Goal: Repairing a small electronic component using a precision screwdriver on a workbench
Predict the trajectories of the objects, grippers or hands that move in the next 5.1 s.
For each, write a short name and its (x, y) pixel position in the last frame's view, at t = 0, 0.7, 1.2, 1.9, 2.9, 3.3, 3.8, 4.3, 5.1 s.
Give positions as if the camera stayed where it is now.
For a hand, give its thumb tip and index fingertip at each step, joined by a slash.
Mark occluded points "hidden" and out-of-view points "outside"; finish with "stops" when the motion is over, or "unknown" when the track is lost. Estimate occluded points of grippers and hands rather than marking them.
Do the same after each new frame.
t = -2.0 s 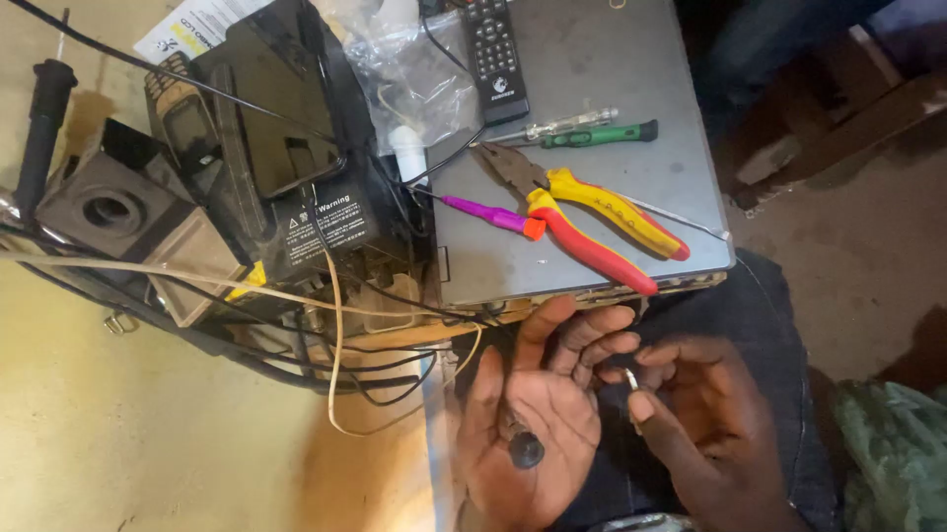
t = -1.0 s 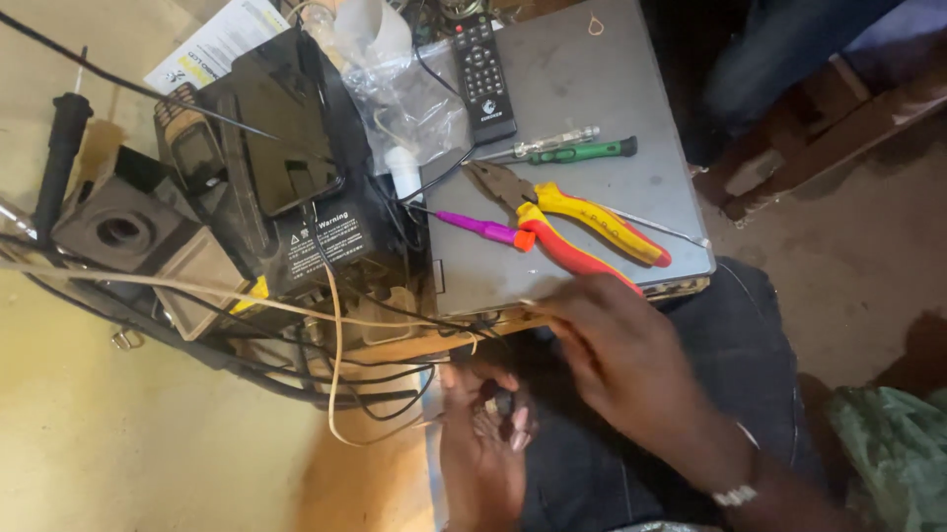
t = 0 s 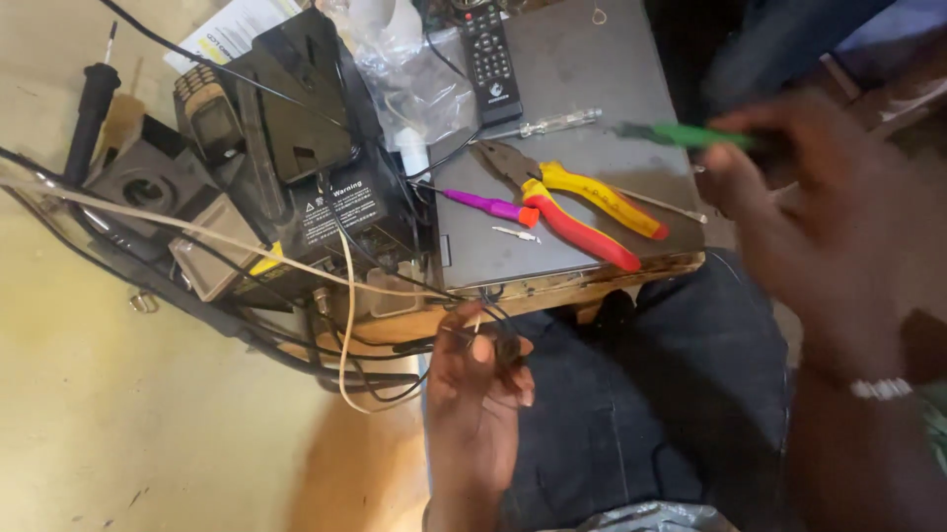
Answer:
soldering iron tip assembly with black collar: (500, 347) (535, 318) (519, 314) (519, 325) (518, 339) (527, 344) (525, 341) (509, 344) (515, 340)
green precision screwdriver: (688, 136) (668, 352) (606, 377) (573, 365) (645, 422) (618, 418) (607, 441) (671, 432) (618, 431)
left hand: (479, 343)/(480, 313) (514, 312)/(534, 298) (500, 312)/(515, 301) (498, 322)/(509, 313) (493, 331)/(511, 329) (509, 338)/(522, 337) (503, 338)/(519, 333) (481, 332)/(507, 331) (532, 358)/(396, 277)
right hand: (703, 148)/(733, 127) (705, 378)/(683, 348) (605, 423)/(599, 376) (583, 434)/(566, 391) (585, 420)/(603, 392) (580, 409)/(576, 394) (575, 447)/(566, 427) (618, 442)/(624, 412) (600, 450)/(561, 400)

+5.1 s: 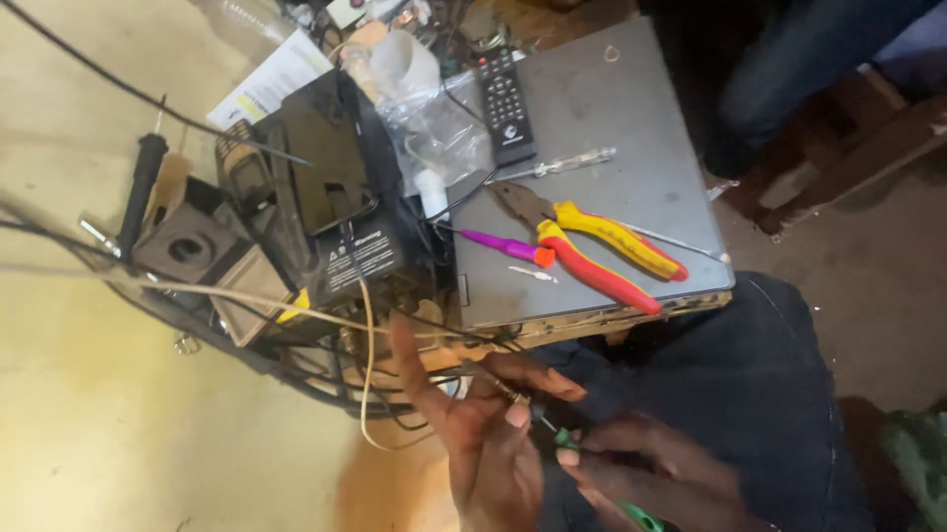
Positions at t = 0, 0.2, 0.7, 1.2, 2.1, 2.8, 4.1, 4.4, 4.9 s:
soldering iron tip assembly with black collar: (506, 390) (493, 387) (502, 407) (496, 416) (452, 381) (492, 371) (479, 360) (489, 363) (495, 363)
green precision screwdriver: (607, 485) (582, 476) (588, 462) (578, 467) (602, 484) (625, 482) (612, 476) (617, 475) (639, 427)
left hand: (518, 412)/(396, 326) (508, 412)/(484, 334) (472, 409)/(509, 398) (464, 411)/(495, 400) (421, 367)/(455, 343) (467, 351)/(491, 338) (447, 337)/(472, 325) (457, 337)/(481, 324) (458, 335)/(486, 328)
right hand: (593, 501)/(555, 448) (590, 482)/(563, 444) (587, 476)/(568, 430) (584, 491)/(559, 431) (609, 492)/(577, 444) (612, 501)/(575, 435) (612, 481)/(568, 440) (606, 483)/(580, 438) (600, 426)/(590, 392)

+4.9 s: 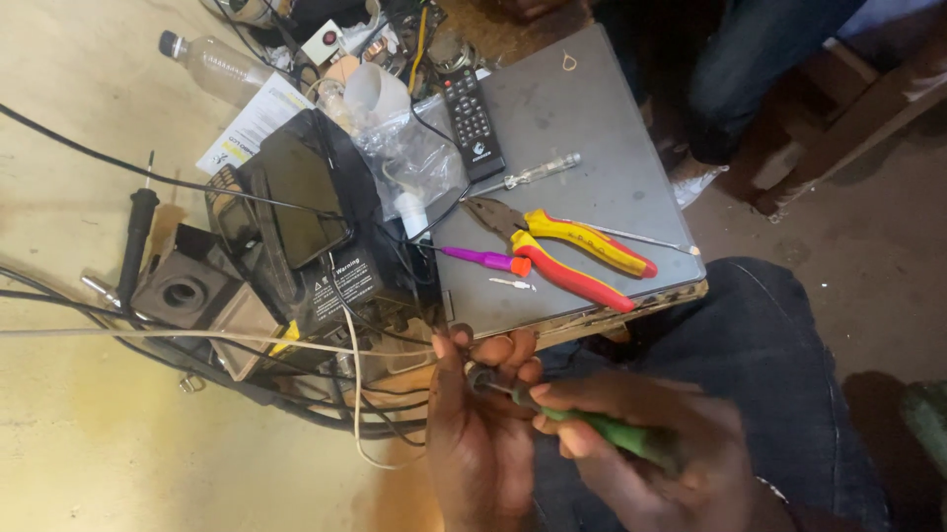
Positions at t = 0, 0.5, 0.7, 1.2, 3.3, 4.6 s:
soldering iron tip assembly with black collar: (475, 372) (483, 371) (451, 358) (445, 367) (494, 296) (457, 334)
green precision screwdriver: (599, 424) (546, 449) (698, 442) (718, 461) hidden (614, 495)
left hand: (438, 348)/(464, 339) (448, 344)/(477, 341) (419, 338)/(441, 329) (395, 360)/(420, 344) (453, 255)/(492, 267) (410, 288)/(453, 306)
right hand: (562, 426)/(553, 394) (520, 450)/(499, 403) (686, 454)/(667, 416) (702, 438)/(670, 404) (913, 418)/(879, 358) (581, 486)/(555, 430)

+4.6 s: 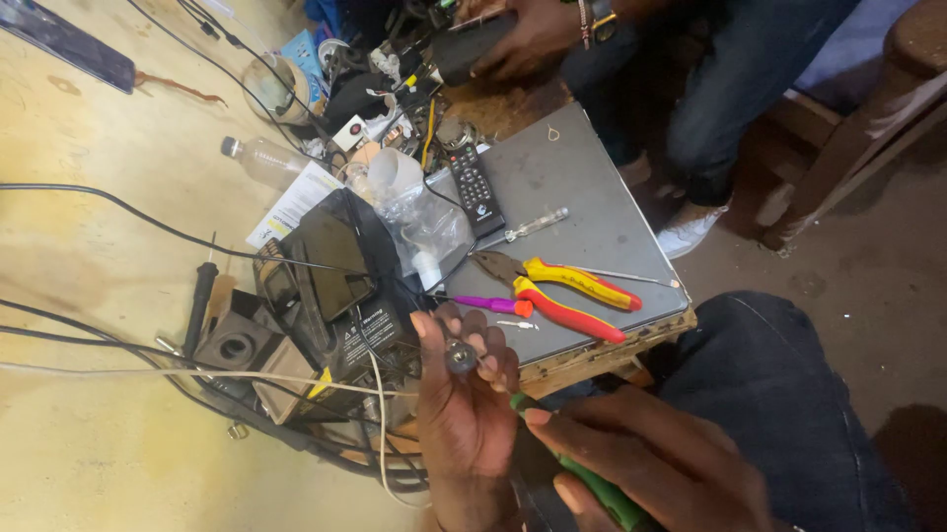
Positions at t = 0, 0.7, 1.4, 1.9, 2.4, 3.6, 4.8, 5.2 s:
soldering iron tip assembly with black collar: (460, 356) (459, 361) (456, 353) (470, 393) hidden hidden (478, 372) (500, 372)
green precision screwdriver: (580, 467) (572, 470) (542, 407) (540, 445) (538, 478) hidden (580, 254) (580, 254)
clear tester screwdriver: (527, 229) (527, 229) (527, 229) (527, 229) (527, 229) (527, 229) (567, 415) (565, 406)
left hand: (421, 320)/(456, 333) (418, 322)/(454, 339) (423, 335)/(452, 335) (406, 388)/(444, 398) (431, 401)/(456, 448) (334, 446)/(359, 475) (403, 360)/(414, 362) (424, 348)/(433, 355)
right hand: (555, 462)/(532, 418) (545, 469)/(524, 421) (548, 423)/(522, 380) (527, 450)/(506, 414) (536, 453)/(526, 460) (581, 357)/(573, 339) (629, 455)/(585, 422) (617, 452)/(570, 414)

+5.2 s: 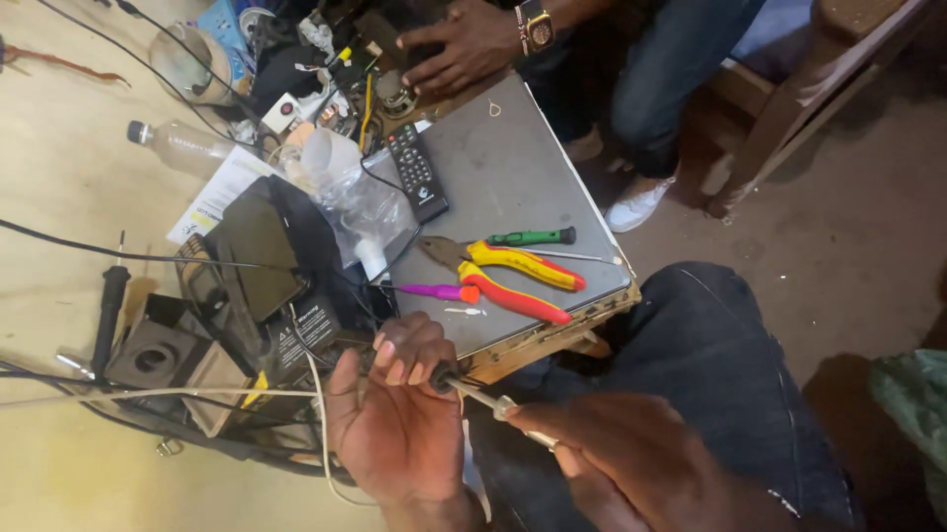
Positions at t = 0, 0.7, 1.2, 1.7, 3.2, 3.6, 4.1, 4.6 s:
soldering iron tip assembly with black collar: (441, 375) hidden hidden hidden (433, 402) (426, 405) (428, 418) (430, 432)
clear tester screwdriver: (506, 409) (495, 372) (467, 351) (496, 383) (516, 430) (505, 427) (512, 461) (517, 459)
left hand: (355, 358)/(366, 363) (435, 296)/(418, 330) (428, 297)/(412, 332) (404, 328)/(401, 341) (452, 372)/(422, 411) (438, 372)/(414, 412) (454, 413)/(428, 452) (437, 424)/(415, 446)
right hand: (562, 453)/(513, 417) (511, 402)/(491, 358) (491, 386)/(475, 355) (502, 390)/(504, 387) (508, 441)/(512, 434) (514, 440)/(517, 423) (517, 464)/(519, 448) (522, 483)/(526, 449)

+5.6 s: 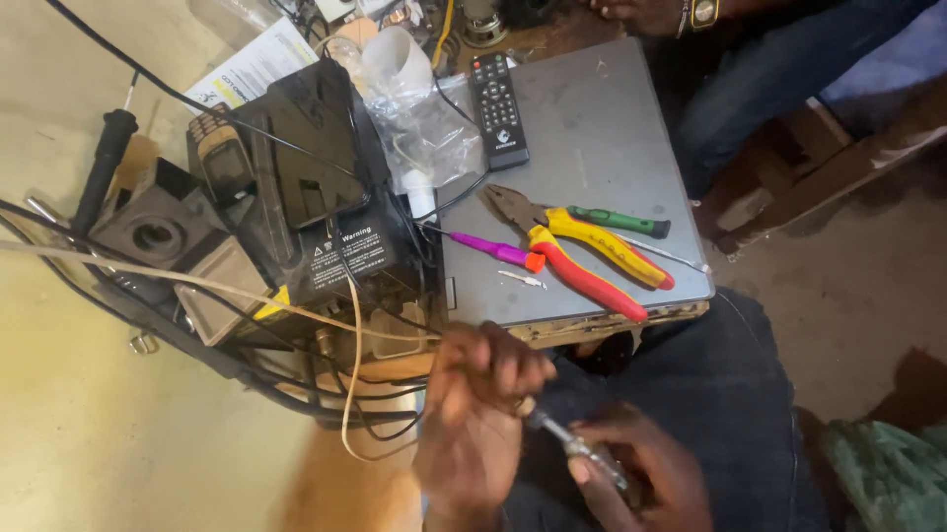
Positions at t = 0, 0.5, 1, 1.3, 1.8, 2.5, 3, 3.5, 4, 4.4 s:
soldering iron tip assembly with black collar: (521, 405) hidden hidden hidden (486, 399) (508, 385) (523, 375) (551, 403) (555, 413) (556, 411)
clear tester screwdriver: (580, 448) (581, 484) (561, 445) (573, 461) (570, 429) (582, 457) (596, 431) (597, 432) (615, 483) hidden
left hand: (466, 386)/(478, 371) (471, 408)/(467, 437) (445, 379)/(446, 406) (477, 388)/(471, 410) (455, 398)/(472, 374) (517, 376)/(484, 409) (503, 383)/(519, 352) (548, 415)/(535, 395) (557, 434)/(589, 430) (572, 427)/(589, 429)
right hand: (573, 462)/(573, 444) (566, 490)/(572, 465) (552, 456)/(551, 438) (554, 461)/(555, 446) (579, 443)/(577, 427) (579, 465)/(577, 447) (605, 451)/(593, 429) (589, 454)/(578, 416) (596, 431)/(552, 442) (583, 439)/(552, 424)

